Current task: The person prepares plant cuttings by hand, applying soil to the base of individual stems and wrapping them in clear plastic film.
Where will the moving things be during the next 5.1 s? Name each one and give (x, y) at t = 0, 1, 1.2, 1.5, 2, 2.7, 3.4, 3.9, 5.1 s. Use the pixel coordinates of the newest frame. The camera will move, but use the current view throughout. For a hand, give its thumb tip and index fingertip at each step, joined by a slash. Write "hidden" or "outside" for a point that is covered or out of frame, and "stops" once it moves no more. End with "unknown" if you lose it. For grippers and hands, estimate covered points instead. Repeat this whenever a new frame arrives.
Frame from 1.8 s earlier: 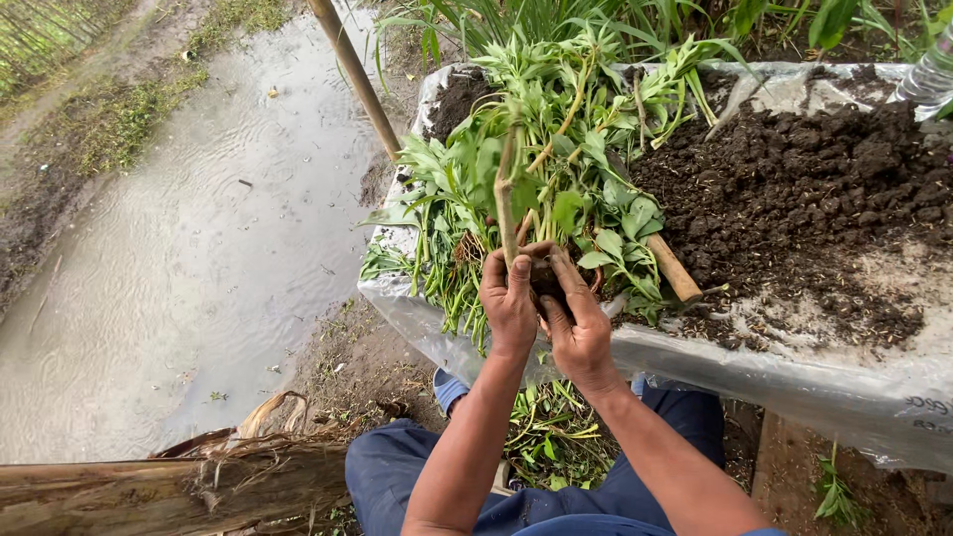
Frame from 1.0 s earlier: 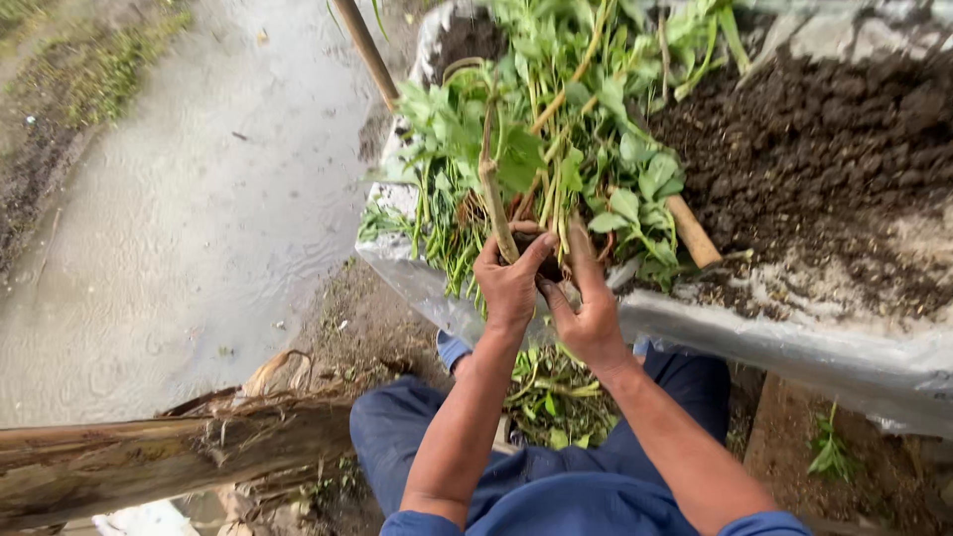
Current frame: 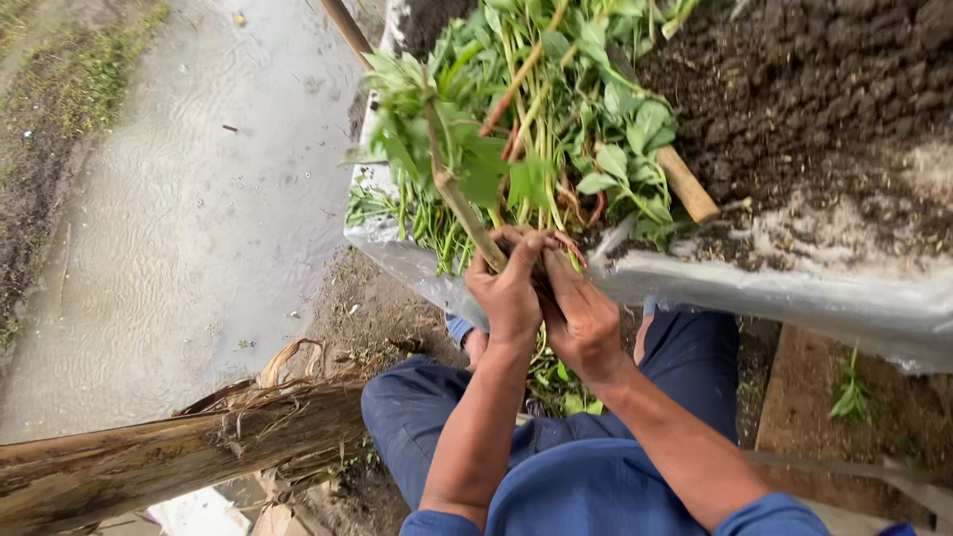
leafy woody cutting with soil-covered base: (448, 186) (414, 184) (423, 184) (432, 190) (432, 211) (468, 178) (495, 216) (458, 219) (444, 213)
left hand: (544, 232)/(525, 238) (468, 220)/(484, 249) (476, 226)/(489, 263) (488, 237)/(498, 269) (491, 261)/(535, 239) (557, 264)/(536, 244) (564, 313)/(557, 276) (555, 291)/(521, 290) (542, 300)/(519, 241)
right hand: (532, 284)/(539, 251) (548, 297)/(541, 263) (537, 310)/(536, 278) (533, 313)/(534, 267) (520, 299)/(532, 242) (527, 308)/(539, 248) (530, 317)/(538, 262) (544, 317)/(547, 263) (541, 321)/(549, 271)

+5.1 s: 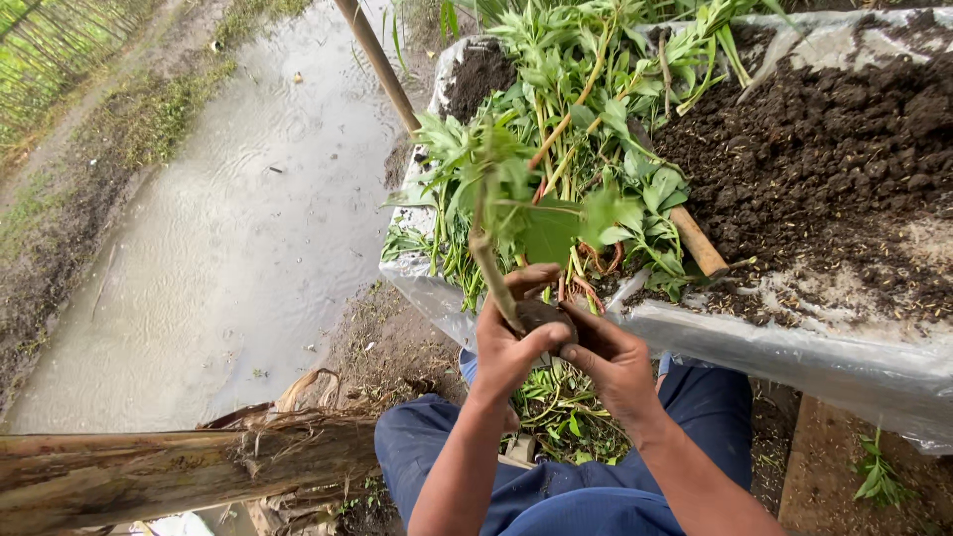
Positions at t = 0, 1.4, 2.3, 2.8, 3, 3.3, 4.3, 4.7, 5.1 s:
leafy woody cutting with soil-covered base: (481, 246) (492, 229) (462, 224) (506, 211) (516, 215) (487, 224) (438, 266) (455, 279) (449, 282)
left hand: (564, 327)/(547, 273) (498, 284)/(534, 313) (457, 280)/(516, 285) (533, 302)/(555, 262) (542, 296)/(565, 263) (575, 317)/(559, 281) (500, 307)/(498, 302) (509, 326)/(507, 321) (500, 321)/(501, 321)
right hand: (561, 352)/(570, 306) (551, 345)/(555, 313) (547, 351)/(547, 298) (554, 336)/(559, 287) (554, 343)/(556, 298) (549, 346)/(546, 322) (670, 275)/(685, 241) (788, 163)/(831, 132) (796, 161)/(821, 138)

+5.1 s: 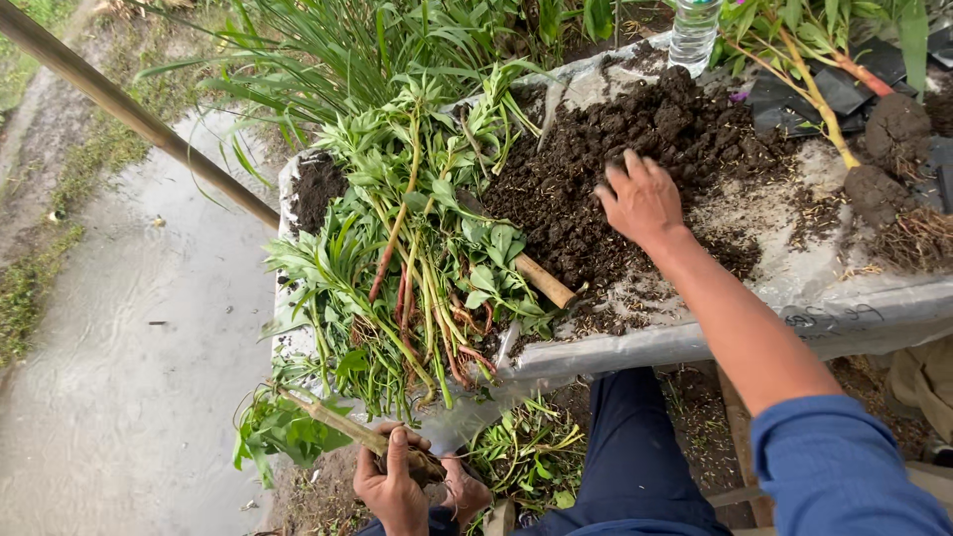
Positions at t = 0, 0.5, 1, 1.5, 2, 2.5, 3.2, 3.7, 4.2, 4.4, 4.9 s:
leafy woody cutting with soil-covered base: (328, 417) (342, 417) (335, 423) (334, 343) (399, 241) (438, 240) stops
left hand: (398, 430)/(401, 428) (414, 434)/(416, 433) (408, 439)/(410, 438) (421, 363)/(414, 365) (463, 285)/(440, 286) (459, 293)/(430, 282) stops
right hand: (597, 189)/(608, 164) (604, 235)/(607, 198) (612, 230)/(609, 198) (617, 239)/(628, 199) (623, 242)/(624, 205) (631, 231)/(636, 202) (610, 215)/(611, 201) (620, 207)/(625, 197) (632, 228)/(626, 188) (632, 218)/(617, 195) (660, 234)/(653, 191)

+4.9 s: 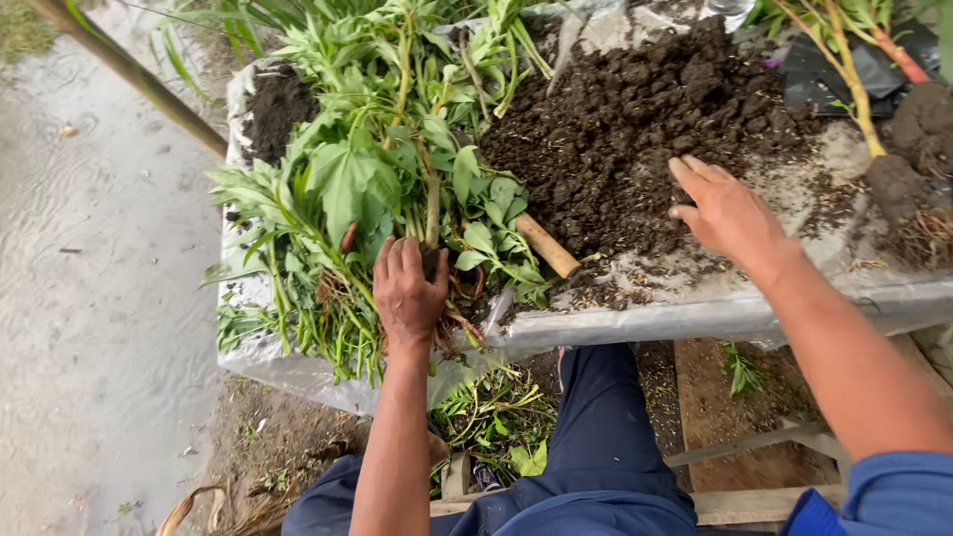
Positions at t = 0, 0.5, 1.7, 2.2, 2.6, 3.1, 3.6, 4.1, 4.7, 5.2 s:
small clump of dark soil: hidden hidden (711, 140) (680, 152) (657, 160) (632, 169) (685, 175) (696, 171) (709, 166) (719, 149)
right hand: (677, 209)/(674, 160) (659, 186)/(670, 136) (693, 151)/(698, 125) (675, 160)/(664, 143) (634, 189)/(627, 155) (627, 176)/(625, 153) (690, 133)/(683, 143) (721, 112)/(702, 165) (697, 138)/(701, 130) (724, 118)/(716, 132)

